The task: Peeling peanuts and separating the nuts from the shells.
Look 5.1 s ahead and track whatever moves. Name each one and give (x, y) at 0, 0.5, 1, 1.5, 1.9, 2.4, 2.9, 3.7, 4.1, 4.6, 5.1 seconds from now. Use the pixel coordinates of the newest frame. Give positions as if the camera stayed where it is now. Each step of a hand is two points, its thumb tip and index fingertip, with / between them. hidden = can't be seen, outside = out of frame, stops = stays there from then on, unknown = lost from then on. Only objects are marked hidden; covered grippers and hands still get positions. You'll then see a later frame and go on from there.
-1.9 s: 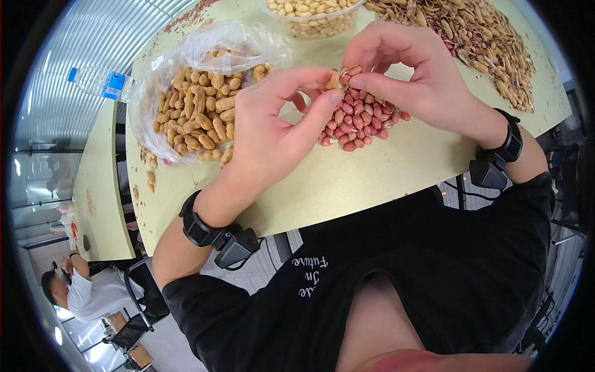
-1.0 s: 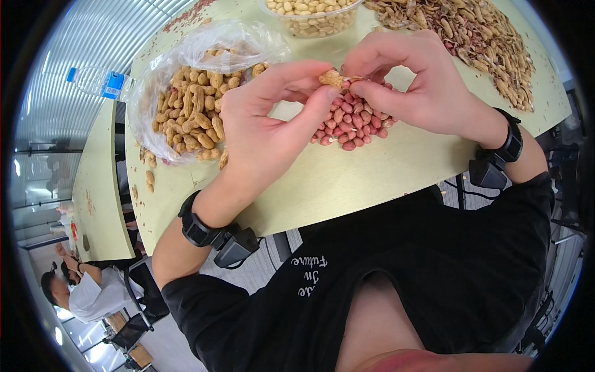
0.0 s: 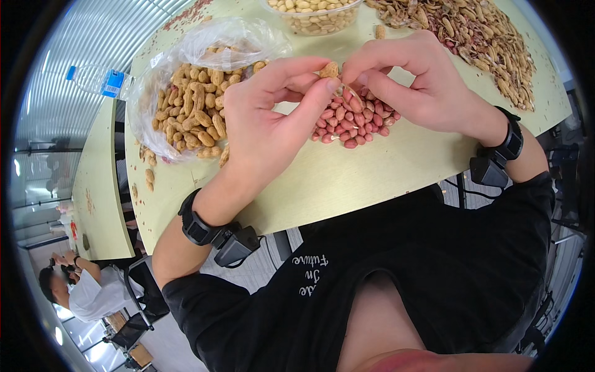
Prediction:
cracked peanut pod: (340, 83) (339, 84) (340, 89) (349, 91) (347, 90) (344, 77) (350, 86) (342, 84) (343, 84) (343, 76) (332, 68)
tan peanut shell piece: (328, 71) (332, 74) (344, 83) hidden hidden hidden hidden hidden hidden hidden hidden
red peanut kernel: hidden hidden hidden (354, 96) (352, 94) (352, 71) (349, 75) (345, 81) (349, 76) (355, 65) (355, 79)
left hand: (329, 84)/(325, 62) (328, 85)/(323, 63) (333, 87)/(333, 65) (327, 83)/(329, 73) (326, 82)/(327, 72) (336, 91)/(334, 73) (340, 96)/(341, 82) (333, 91)/(334, 72) (333, 90)/(336, 74) (326, 85)/(326, 69) (323, 78)/(319, 60)
right hand: (367, 71)/(354, 75) (359, 95)/(350, 80) (359, 85)/(352, 74) outside (364, 83)/(356, 68) (363, 71)/(356, 66) (361, 82)/(357, 75) (362, 80)/(352, 72) (362, 75)/(354, 70) (368, 65)/(357, 64) (366, 77)/(355, 74)

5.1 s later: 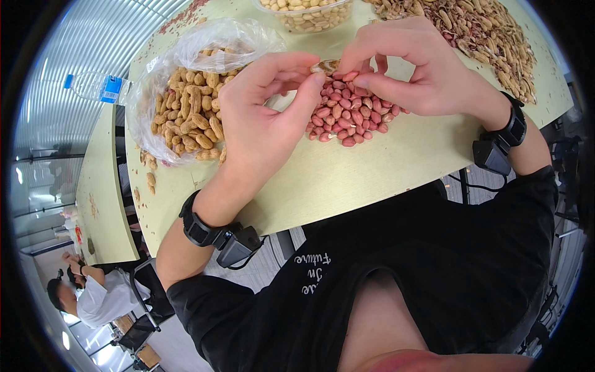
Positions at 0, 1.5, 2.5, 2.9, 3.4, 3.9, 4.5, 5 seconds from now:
whole tan peanut pod: hidden hidden hidden hidden hidden hidden (170, 113) (300, 77)
left hand: (317, 76)/(313, 58) (368, 130)/(370, 124) (398, 171)/(393, 162) (390, 177)/(387, 168) (390, 184)/(387, 175) (389, 184)/(385, 174) (390, 184)/(389, 174) (370, 174)/(366, 171)
right hand: (360, 74)/(349, 71) outside (204, 104)/(182, 101) (200, 49)/(195, 49) (185, 77)/(180, 81) (183, 92)/(178, 88) (177, 102)/(159, 114) (305, 63)/(299, 58)

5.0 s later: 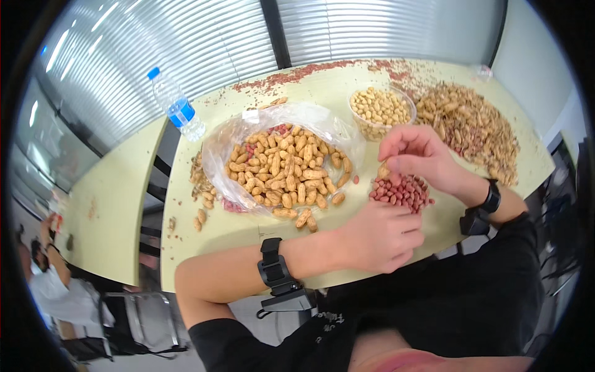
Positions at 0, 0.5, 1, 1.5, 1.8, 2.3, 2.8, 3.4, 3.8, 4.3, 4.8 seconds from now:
whole tan peanut pod: (384, 171) (415, 203) (394, 180) (396, 185) (394, 191) (393, 172) (405, 190) (397, 176) (393, 175) (388, 170) (395, 180)
left hand: (406, 243)/(406, 240) (408, 217)/(396, 215) (394, 187)/(395, 200) (391, 184)/(398, 178) (393, 192)/(396, 187) (393, 180)/(395, 171) (398, 195)/(405, 182) (396, 184)/(403, 175) (389, 171)/(395, 166) (391, 176)/(387, 167) (390, 185)/(396, 174)
right hand: (390, 163)/(387, 159) (421, 209)/(414, 201) (403, 192)/(395, 176) (393, 200)/(392, 178) (393, 199)/(395, 180) (393, 188)/(390, 160) (392, 210)/(385, 183) (389, 209)/(377, 174) (398, 179)/(395, 161) (397, 177)/(395, 161) (388, 204)/(373, 168)

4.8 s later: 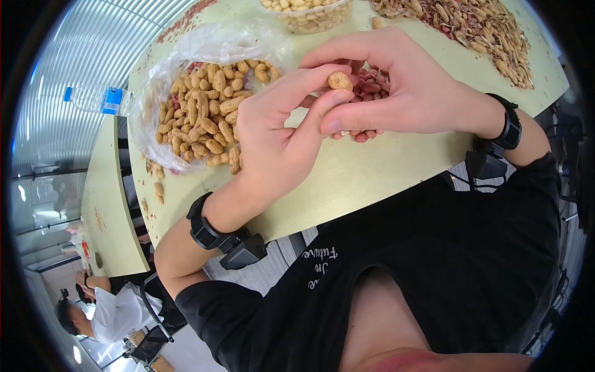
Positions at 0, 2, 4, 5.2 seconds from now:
left hand: (335, 91)/(342, 73) (388, 156)/(378, 147) (395, 162)/(389, 155) (384, 155)/(382, 153)
right hand: (335, 122)/(303, 72) (293, 96)/outside (195, 68)/(194, 69) (354, 33)/(332, 35)

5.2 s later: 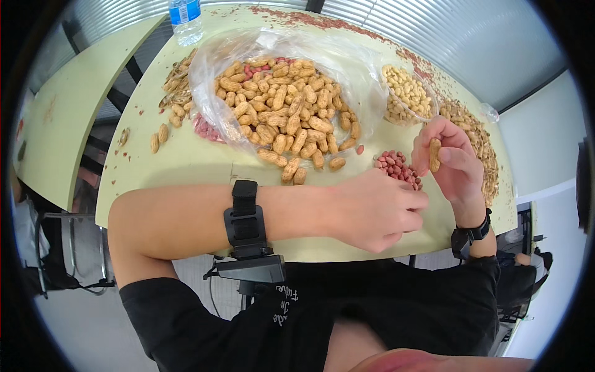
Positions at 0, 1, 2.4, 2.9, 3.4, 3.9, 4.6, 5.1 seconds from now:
whole tan peanut pod: (434, 154) (417, 177) (417, 162) stops
left hand: (393, 227)/(396, 224) (405, 197)/(401, 195) (414, 164)/(404, 169) (405, 168)/(394, 169) (403, 167)/(393, 168) (405, 167)/(393, 170) (403, 167)/(391, 170) (399, 163)/(395, 171)
right hand: (442, 150)/(426, 140) (413, 179)/(415, 165) (419, 173)/(428, 160) (416, 173)/(426, 162) stops

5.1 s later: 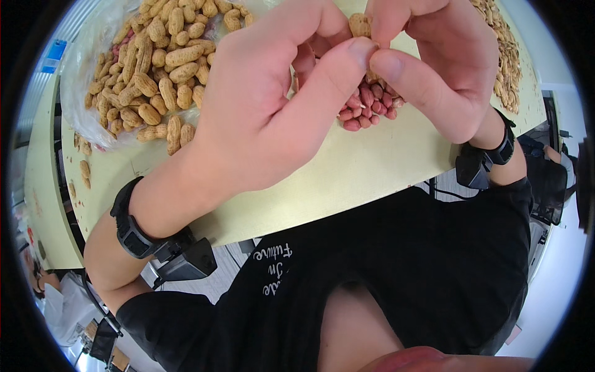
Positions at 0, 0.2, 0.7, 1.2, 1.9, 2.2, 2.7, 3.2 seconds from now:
whole tan peanut pod: (363, 33) (359, 34) (360, 35) (367, 35) (361, 36) (359, 37) (355, 38) (342, 36)
left hand: (333, 47)/(338, 62) (333, 46)/(342, 60) (338, 50)/(343, 62) (353, 49)/(338, 58) (341, 38)/(349, 54) (336, 40)/(346, 49) (325, 38)/(338, 46) (333, 36)/(332, 44)
right hand: (380, 61)/(391, 40) (374, 65)/(385, 45) (380, 63)/(390, 46) (381, 58)/(394, 34) (368, 59)/(382, 31) (362, 60)/(377, 31) (361, 67)/(374, 12) (342, 64)/(334, 9)

